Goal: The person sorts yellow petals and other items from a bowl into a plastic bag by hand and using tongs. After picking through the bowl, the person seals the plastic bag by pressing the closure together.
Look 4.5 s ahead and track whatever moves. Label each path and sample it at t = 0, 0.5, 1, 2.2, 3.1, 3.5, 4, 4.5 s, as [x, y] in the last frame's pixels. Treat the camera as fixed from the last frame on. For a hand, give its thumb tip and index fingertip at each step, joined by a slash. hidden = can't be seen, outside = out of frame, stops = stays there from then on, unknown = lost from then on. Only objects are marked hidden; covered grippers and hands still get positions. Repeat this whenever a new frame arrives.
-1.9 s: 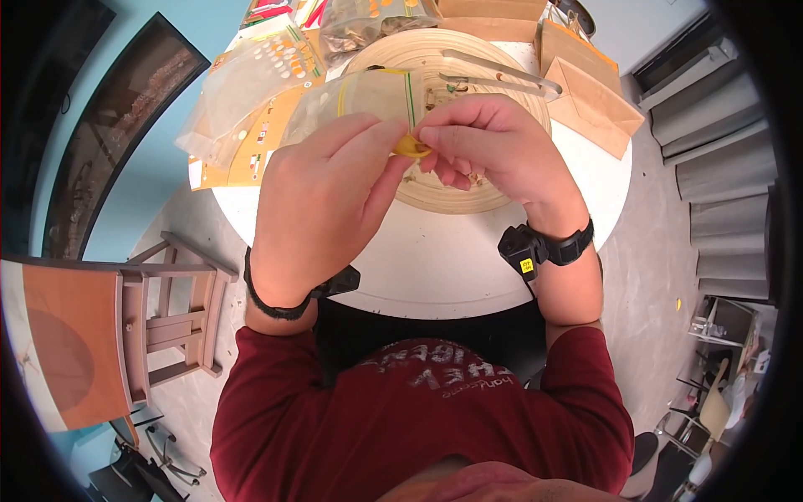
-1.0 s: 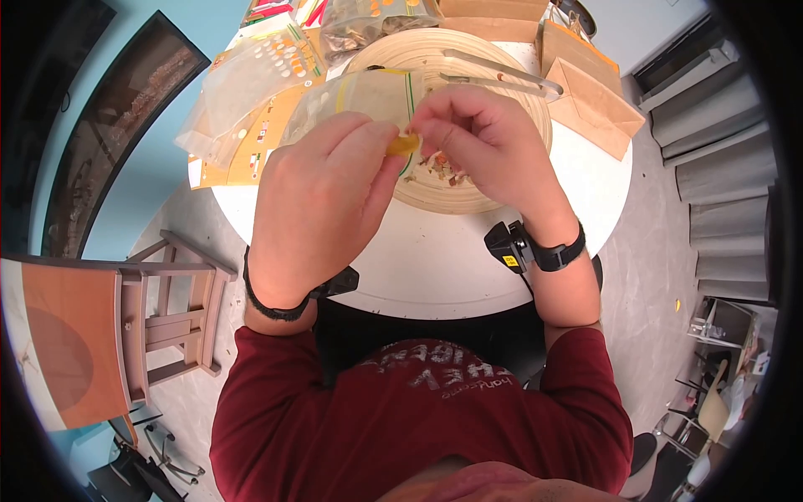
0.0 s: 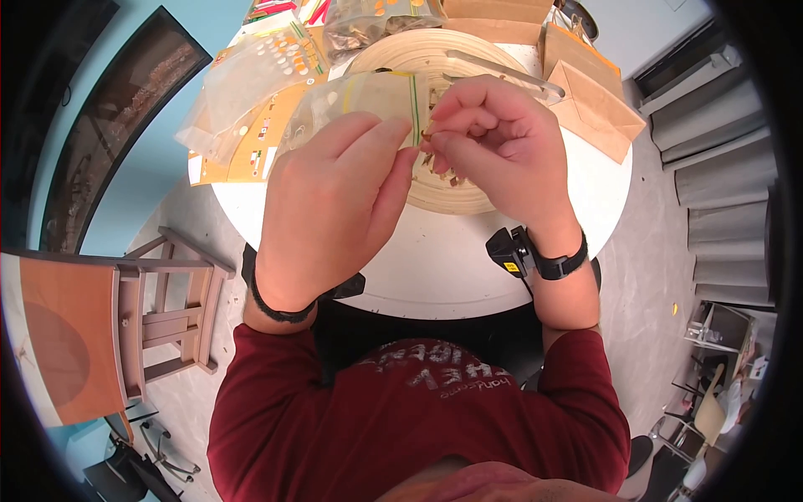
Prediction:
clear zip bag with green and yellow seal: [358, 103] [360, 107] [362, 106] [369, 115] [364, 115] [355, 113] [366, 115] [367, 116]
yellow petal: [447, 137] [447, 137] [447, 137] [447, 137] hidden hidden [470, 138] [469, 126]
left hand: [406, 156]/[404, 132] [403, 159]/[407, 150] [401, 157]/[390, 164] [355, 120]/[334, 139] [352, 121]/[330, 139] [323, 110]/[307, 126] [334, 108]/[315, 125] [337, 112]/[318, 127]
right hand: [441, 138]/[438, 116] [434, 149]/[433, 127] [424, 146]/[426, 127] [476, 124]/[471, 118] [475, 93]/[460, 72] [463, 142]/[450, 136] [489, 136]/[479, 131] [484, 127]/[482, 122]

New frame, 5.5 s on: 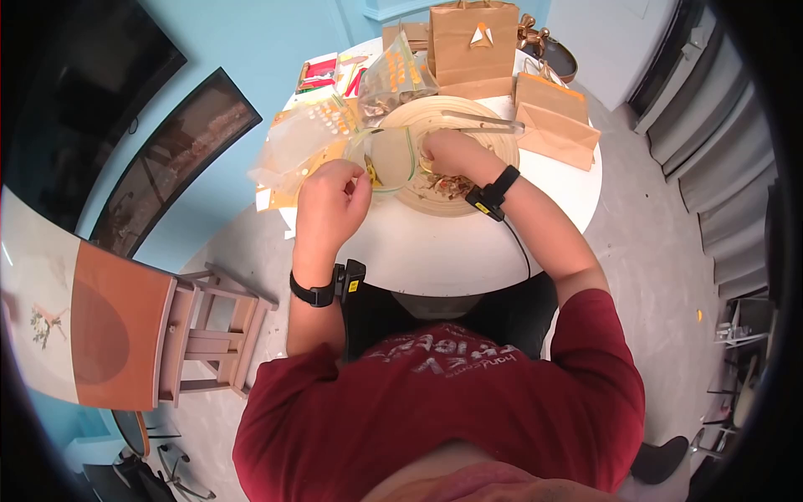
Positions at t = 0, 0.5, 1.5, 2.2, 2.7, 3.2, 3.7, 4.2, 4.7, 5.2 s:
clear zip bag with green and yellow seal: [383, 159] [382, 172] [383, 163] [383, 153] [344, 140] [343, 175] [421, 220] [435, 220] [432, 230] [438, 236]
small yellow petal: hidden [448, 146] [452, 167] [453, 79] hidden hidden hidden hidden hidden hidden
left hand: [363, 176]/[360, 176] [370, 201]/[367, 193] [359, 201]/[362, 190] [363, 186]/[362, 181] [321, 146]/[320, 140] [279, 169]/[278, 166] [361, 226]/[358, 196] [389, 230]/[396, 218] [391, 222]/[391, 215] [403, 227]/[402, 216]
right hand: [439, 165]/[433, 157] [459, 154]/[460, 148] [462, 160]/[449, 160] [449, 96]/[453, 94] [433, 130]/[433, 129] [416, 163]/[415, 142] [475, 211]/[482, 204] [482, 209]/[488, 204] [481, 208]/[491, 203] [471, 222]/[477, 216]

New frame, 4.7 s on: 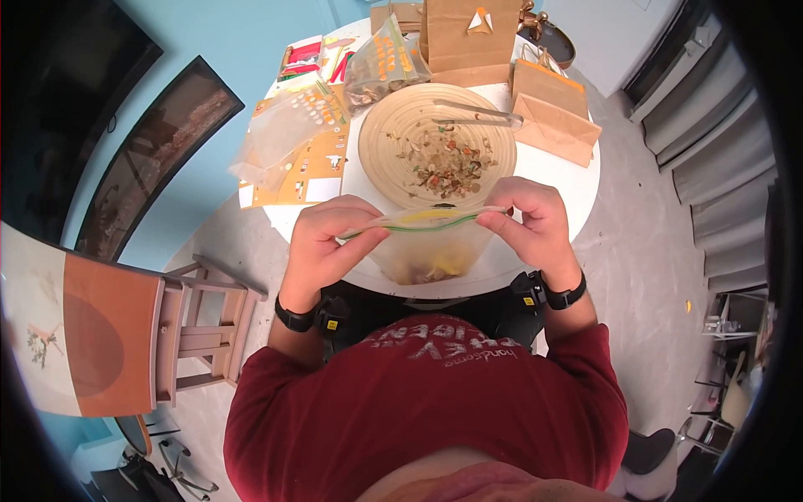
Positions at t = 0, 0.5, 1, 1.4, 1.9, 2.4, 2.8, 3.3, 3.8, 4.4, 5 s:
clear zip bag with green and yellow seal: [427, 245] [433, 253] [437, 261] stops
left hand: [381, 236]/[382, 229] [395, 242]/[394, 231] [426, 246]/[421, 238] [428, 246]/[425, 241] [409, 248]/[399, 244] [423, 250]/[422, 243] [428, 251]/[425, 243] [432, 253]/[430, 242] [434, 256]/[428, 248] [435, 251]/[427, 244] [425, 247]/[419, 242]
right hand: [479, 220]/[490, 216] [468, 238]/[475, 232] [452, 242]/[457, 234] [450, 247]/[460, 239] [473, 242]/[484, 238] [460, 243]/[467, 238] [457, 245]/[464, 241] [457, 249]/[459, 244] [455, 252]/[459, 246] [454, 246]/[459, 243] [455, 242]/[463, 238]

